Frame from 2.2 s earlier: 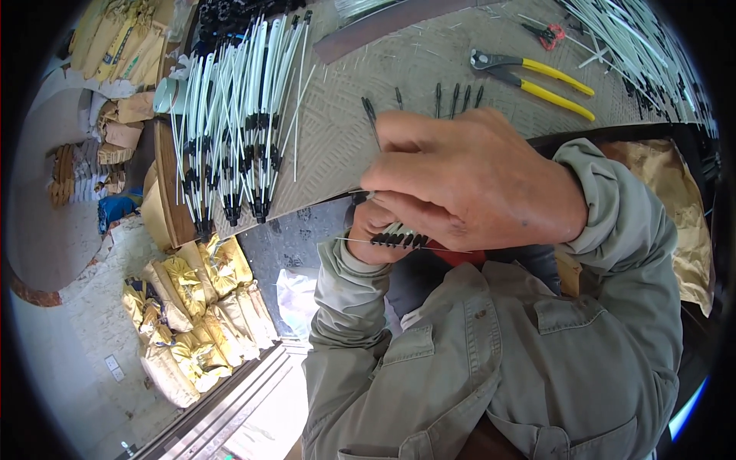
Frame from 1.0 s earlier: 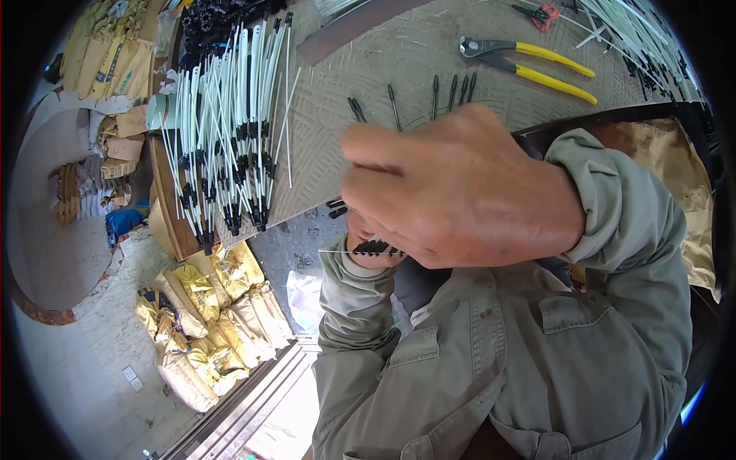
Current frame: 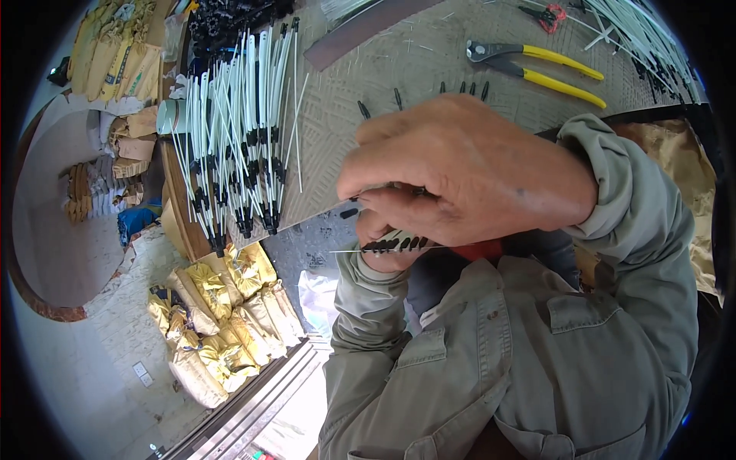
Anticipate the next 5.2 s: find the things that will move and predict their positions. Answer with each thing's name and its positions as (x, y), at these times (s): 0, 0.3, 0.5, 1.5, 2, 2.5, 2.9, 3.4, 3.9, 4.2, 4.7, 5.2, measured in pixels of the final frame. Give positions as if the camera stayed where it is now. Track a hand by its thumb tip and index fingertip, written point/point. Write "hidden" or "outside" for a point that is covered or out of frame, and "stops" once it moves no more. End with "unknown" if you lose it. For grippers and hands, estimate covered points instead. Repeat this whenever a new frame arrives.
bundle of black and white umbrella ribs: (397, 237) (401, 248) (396, 253) (419, 215) (441, 181) (438, 183) (442, 191) (439, 199) (431, 202) (431, 200) (431, 200) (433, 194)
right hand: (379, 194)/(373, 189) (385, 217)/(381, 213) (386, 222)/(379, 221) (384, 214)/(370, 201) (498, 126)/(461, 86) (447, 176)/(403, 151) (441, 172)/(403, 144) (432, 157)/(398, 128) (453, 150)/(417, 121) (461, 162)/(416, 129) (442, 186)/(392, 152) (429, 174)/(388, 131)

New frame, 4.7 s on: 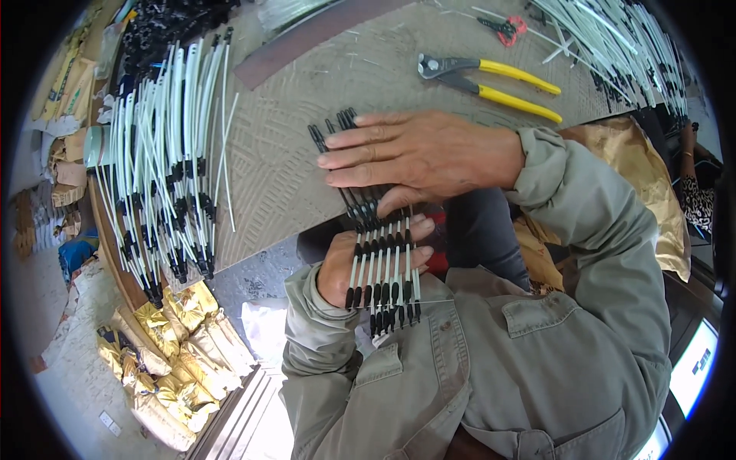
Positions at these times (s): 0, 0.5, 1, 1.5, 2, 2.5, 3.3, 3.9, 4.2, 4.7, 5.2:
bundle of black and white umbrella ribs: (379, 230) (381, 224) (387, 223) (386, 212) (392, 209) (391, 222) (388, 220) (393, 215) stops
thin metal wire: hidden hidden hidden hidden hidden (404, 92) (388, 98) (386, 95) (381, 95) (372, 99) (363, 101)
left hand: (410, 277)/(424, 250) (401, 281)/(413, 238) (353, 284)/(328, 195) (352, 236)/(391, 175) (358, 230)/(394, 168) (358, 215)/(391, 165) (354, 213)/(391, 166) (361, 230)/(392, 165) (357, 226)/(394, 164) (366, 228)/(393, 164) (374, 237)/(393, 165)
right hand: (390, 214)/(334, 181) (376, 204)/(329, 157) (367, 165)/(317, 119) (298, 6)/(300, 13) outside (447, 89)/(439, 83) (442, 95)/(411, 88) (435, 85)/(411, 81) (436, 86)/(410, 81) (425, 86)/(402, 81) (409, 86)/(392, 83)

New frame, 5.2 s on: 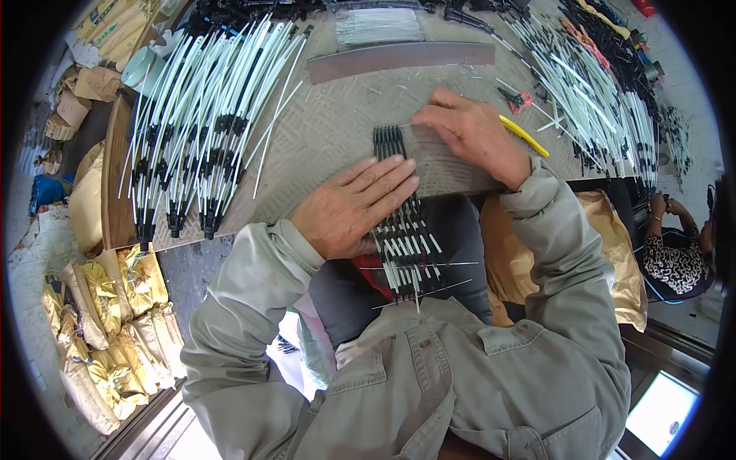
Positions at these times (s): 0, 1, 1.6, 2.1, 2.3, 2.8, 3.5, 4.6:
bundle of black and white umbrella ribs: (403, 224) (400, 233) (441, 177) (438, 175) (438, 179) (439, 180) (442, 180) (418, 198)
left hand: (375, 242)/(414, 179) (365, 254)/(409, 181) (425, 224)/(437, 160) (432, 219)/(436, 153) (434, 220)/(430, 166) (430, 225)/(429, 167) (433, 223)/(426, 167) (423, 225)/(425, 172)
right hand: (437, 124)/(426, 118) (423, 124)/(418, 114) (518, 241)/(507, 224) (457, 212)/(441, 190) (451, 229)/(433, 208) (424, 268)/(428, 239) (463, 246)/(465, 224) (457, 250)/(484, 194)

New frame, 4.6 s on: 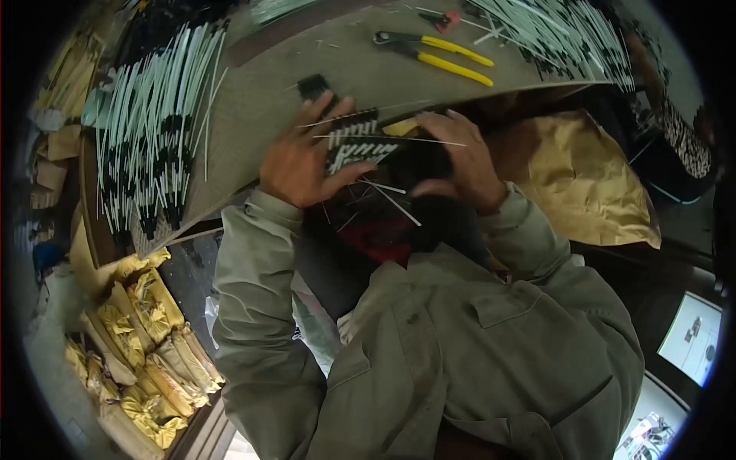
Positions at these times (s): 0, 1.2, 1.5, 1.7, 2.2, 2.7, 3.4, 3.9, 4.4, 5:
bundle of black and white umbrella ribs: (357, 144) (410, 181) (452, 203) (468, 195) (464, 187) (474, 211) (465, 232) (452, 214) stops
black plastic umbrella runner: hidden hidden hidden hidden hidden (409, 22) (394, 184) (394, 161) (389, 164) (403, 165)
left hand: (368, 170)/(357, 117) (410, 204)/(417, 161) (459, 230)/(454, 202) (413, 244)/(409, 213) outside (427, 36)/(419, 16) (372, 191)/(382, 168) (387, 171)/(394, 153) (381, 164)/(392, 145) (386, 162)/(399, 151)
right hand: (417, 189)/(424, 122) (392, 213)/(374, 170) (451, 193)/(430, 175) (461, 179)/(443, 165) (456, 184)/(441, 173) (475, 180)/(454, 181) (449, 227)/(433, 209) (435, 212)/(413, 188) (435, 208)/(416, 192) (441, 209)/(418, 181)

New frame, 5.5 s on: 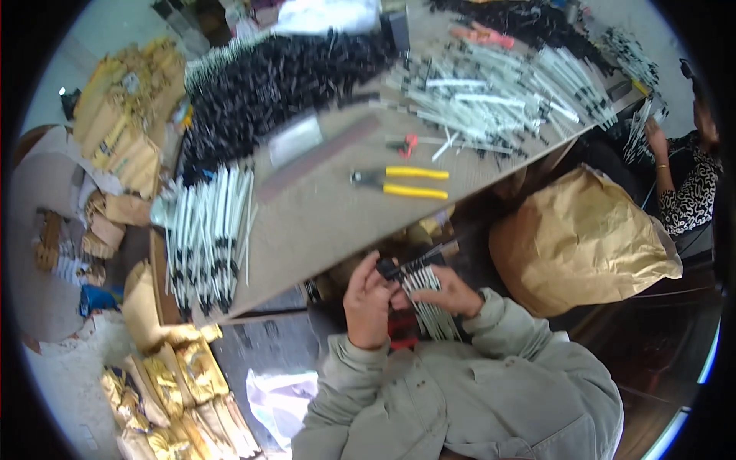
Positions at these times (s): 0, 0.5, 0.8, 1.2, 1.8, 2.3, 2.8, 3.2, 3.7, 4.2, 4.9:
left hand: (386, 281)/(373, 255) (399, 281)/(381, 259) (400, 284)/(382, 260) (395, 284)/(379, 262) (393, 282)/(376, 260) (396, 286)/(377, 264) (399, 292)/(381, 264) (398, 295)/(383, 266) (396, 288)/(382, 266) (395, 289)/(382, 268) (388, 289)/(385, 266)

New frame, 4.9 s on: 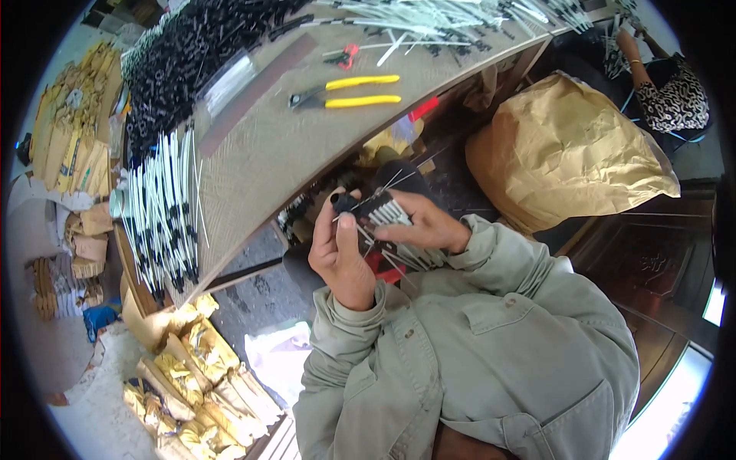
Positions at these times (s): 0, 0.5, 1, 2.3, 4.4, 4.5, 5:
bundle of black and white umbrella ribs: (397, 230) (400, 233) (407, 230) (402, 238) (408, 262) (407, 263) (395, 244)
black plastic umbrella runner: (344, 204) (348, 202) (344, 192) (350, 218) (361, 256) (361, 261) (368, 228)
left hand: (343, 217)/(338, 192) (346, 217)/(341, 192) (342, 205)/(342, 186) (348, 233)/(341, 204) (350, 269)/(360, 240) (350, 275)/(360, 245) (372, 258)/(352, 220)
right hand: (378, 237)/(364, 211) (383, 229)/(367, 196) (380, 209)/(366, 193) (378, 229)/(371, 214) (384, 265)/(372, 255) (384, 267)/(377, 259) (379, 252)/(396, 237)

